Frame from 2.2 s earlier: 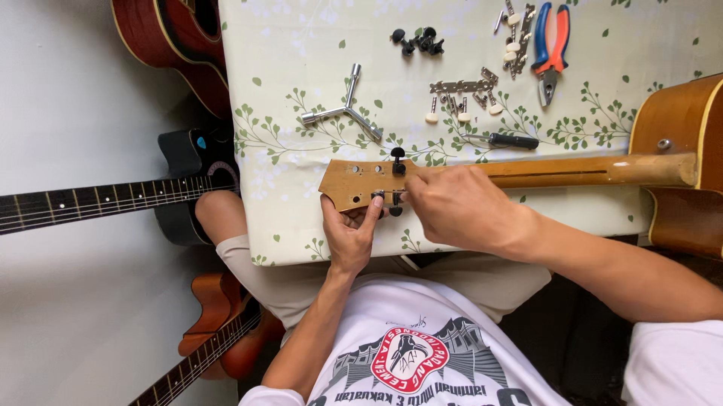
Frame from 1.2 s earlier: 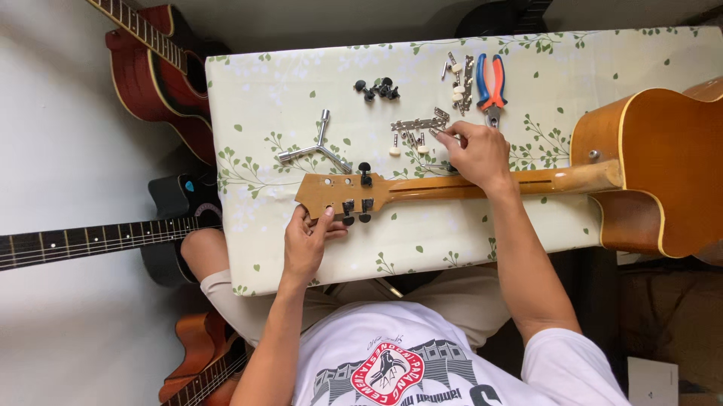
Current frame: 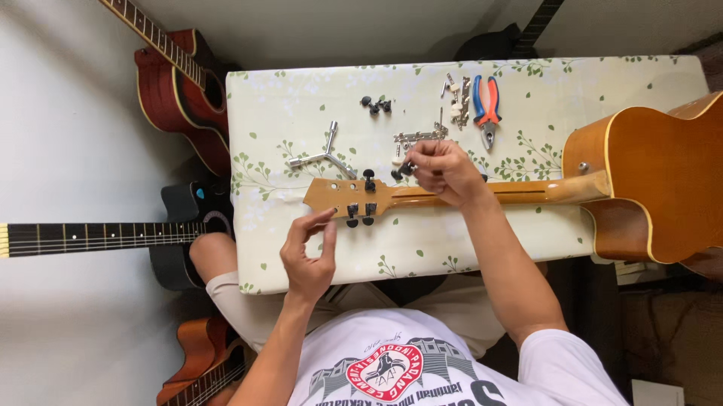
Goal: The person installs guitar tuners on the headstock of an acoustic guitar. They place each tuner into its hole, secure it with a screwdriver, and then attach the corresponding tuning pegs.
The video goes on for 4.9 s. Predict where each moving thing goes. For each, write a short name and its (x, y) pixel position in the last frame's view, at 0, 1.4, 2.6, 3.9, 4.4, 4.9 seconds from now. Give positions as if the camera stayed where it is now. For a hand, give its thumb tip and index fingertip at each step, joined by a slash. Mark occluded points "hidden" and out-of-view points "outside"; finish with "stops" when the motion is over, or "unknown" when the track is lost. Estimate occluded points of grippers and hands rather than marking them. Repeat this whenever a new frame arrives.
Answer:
small red-handled screwdriver: (441, 126) (404, 196) (393, 240) (361, 237) (358, 236) hidden
black guitar tuner: (402, 170) (333, 216) stops
left hand: (332, 224)/(330, 213) (331, 220)/(333, 228) (377, 241)/(379, 239) (348, 233)/(351, 235) (347, 235)/(348, 236) (352, 237)/(354, 238)
right hand: (410, 156)/(407, 161) (389, 200)/(390, 182) (381, 240)/(380, 238) (389, 251)/(365, 238) (382, 252)/(358, 235) (381, 256)/(357, 238)

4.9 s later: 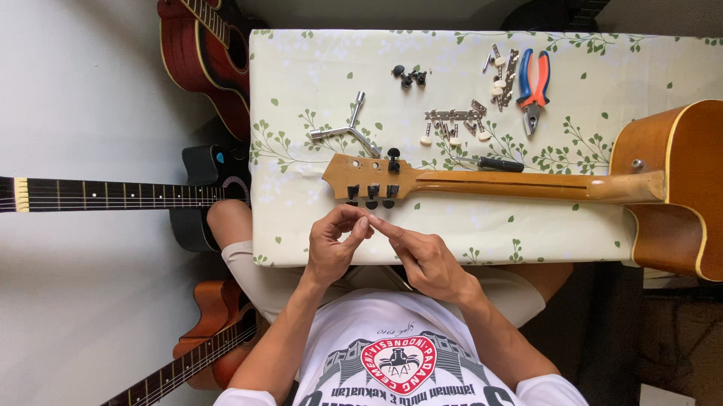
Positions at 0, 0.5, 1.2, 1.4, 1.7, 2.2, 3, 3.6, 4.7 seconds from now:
small red-handled screwdriver: hidden hidden hidden hidden hidden hidden (349, 184) (358, 189) (361, 192)
left hand: (367, 219)/(370, 219) (335, 197)/(312, 184) (353, 189)/(338, 181) (352, 191)/(337, 182) (352, 192)/(337, 182) (351, 192)/(336, 182) (351, 195)/(335, 183) stops
right hand: (396, 242)/(373, 220) (415, 205)/(378, 188) (399, 184)/(380, 184) (399, 185)/(381, 189) (396, 187)/(376, 190) (392, 189)/(370, 189) (358, 175)/(349, 173) (358, 183)/(362, 181) (367, 182)/(364, 178)

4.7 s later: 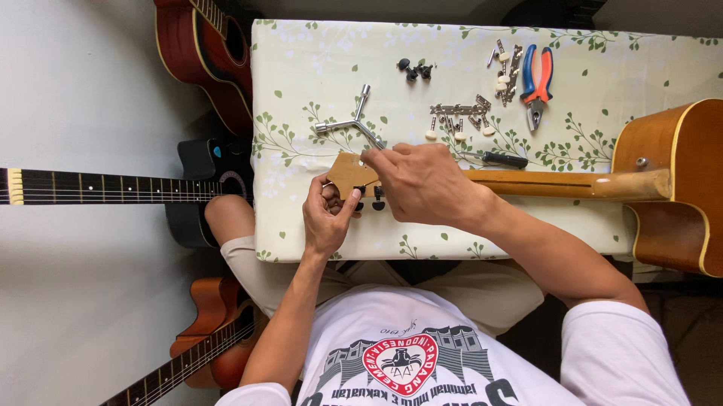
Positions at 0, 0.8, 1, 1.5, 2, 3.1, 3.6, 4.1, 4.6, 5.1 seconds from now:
small red-handled screwdriver: (374, 182) (376, 180) (377, 182) (375, 185) hidden hidden hidden hidden (389, 187) (463, 93)
right hand: (381, 171)/(376, 167) (386, 186)/(387, 178) (390, 184)/(393, 178) (376, 182)/(370, 175) (385, 199)/(376, 194) (396, 191)/(384, 190) (401, 196)/(389, 192) (399, 207)/(388, 192) (408, 184)/(404, 187) (452, 120)/(462, 106)

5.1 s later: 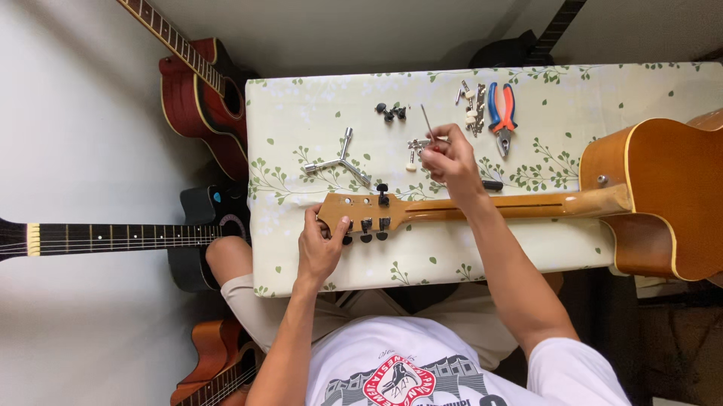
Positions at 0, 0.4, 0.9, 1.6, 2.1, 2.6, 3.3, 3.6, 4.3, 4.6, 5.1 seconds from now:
small red-handled screwdriver: (430, 129) (381, 103) (408, 147) (447, 207) (453, 157) (410, 95) (424, 219) (417, 238) (399, 228) (399, 229) hidden
black guitar tuner: (384, 112) (384, 112) (378, 182) (370, 191) stops
left hand: (344, 219)/(327, 210) (318, 218)/(307, 208) (356, 194)/(352, 178) (375, 191)/(373, 180) (373, 192)/(371, 182) (368, 194)/(366, 181) (393, 220)/(393, 210) (396, 229)/(393, 225) (375, 221)/(375, 226) (377, 223)/(375, 225) (383, 226)/(383, 227)
right hand: (423, 153)/(431, 139) (392, 110)/(396, 113) (389, 168)/(385, 174) (429, 205)/(422, 202) (441, 155)/(434, 156) (411, 109)/(412, 110) (404, 215)/(407, 193) (399, 225)/(397, 201) (420, 236)/(394, 225) (417, 240)/(392, 227) (417, 245)/(391, 225)

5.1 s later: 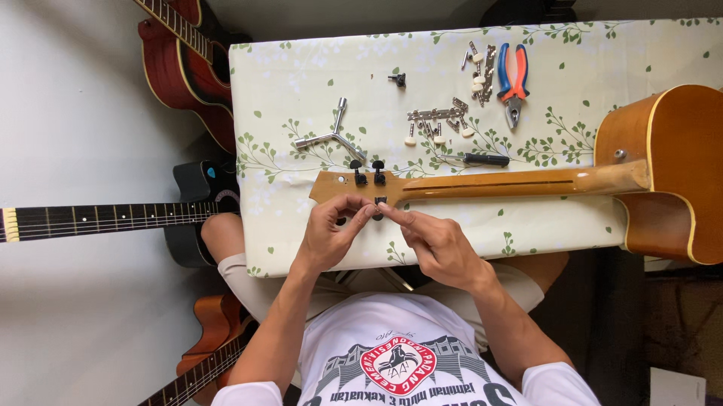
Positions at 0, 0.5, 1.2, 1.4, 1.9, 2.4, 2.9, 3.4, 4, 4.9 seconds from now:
left hand: (374, 209)/(374, 209) (358, 193)/(357, 187) (363, 177)/(357, 172) (362, 178)/(357, 174) (359, 179)/(356, 175) (360, 178)/(356, 174) (360, 179)/(356, 175) (362, 183)/(356, 173) (360, 187)/(360, 162) (366, 187)/(360, 157)
right hand: (410, 229)/(382, 209) (413, 225)/(385, 206) (421, 193)/(395, 184) (418, 193)/(391, 184) (396, 185)/(374, 184) (391, 186)/(373, 182) (387, 180)/(367, 175) (378, 191)/(353, 180) (370, 181)/(372, 182) (379, 188)/(390, 182)

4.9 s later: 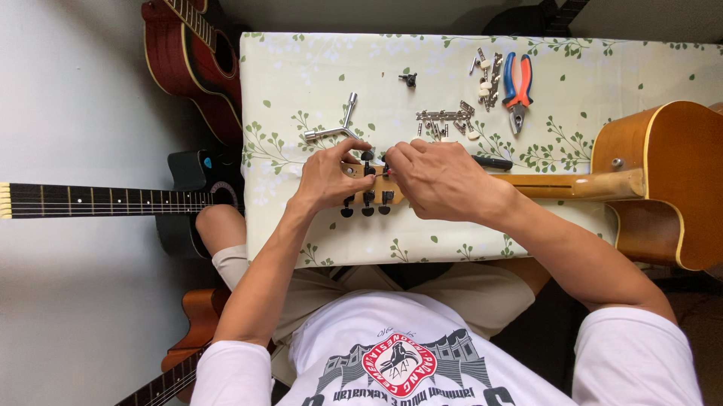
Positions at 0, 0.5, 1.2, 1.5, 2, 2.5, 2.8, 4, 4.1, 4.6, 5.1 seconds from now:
right hand: (393, 178)/(404, 173) (396, 171)/(408, 165) (401, 175)/(411, 166) (402, 175)/(412, 166) (402, 173)/(414, 167) (406, 175)/(414, 169) (410, 175)/(414, 168) (398, 176)/(407, 166) (393, 180)/(403, 170) (395, 169)/(398, 169) (410, 173)/(401, 173)

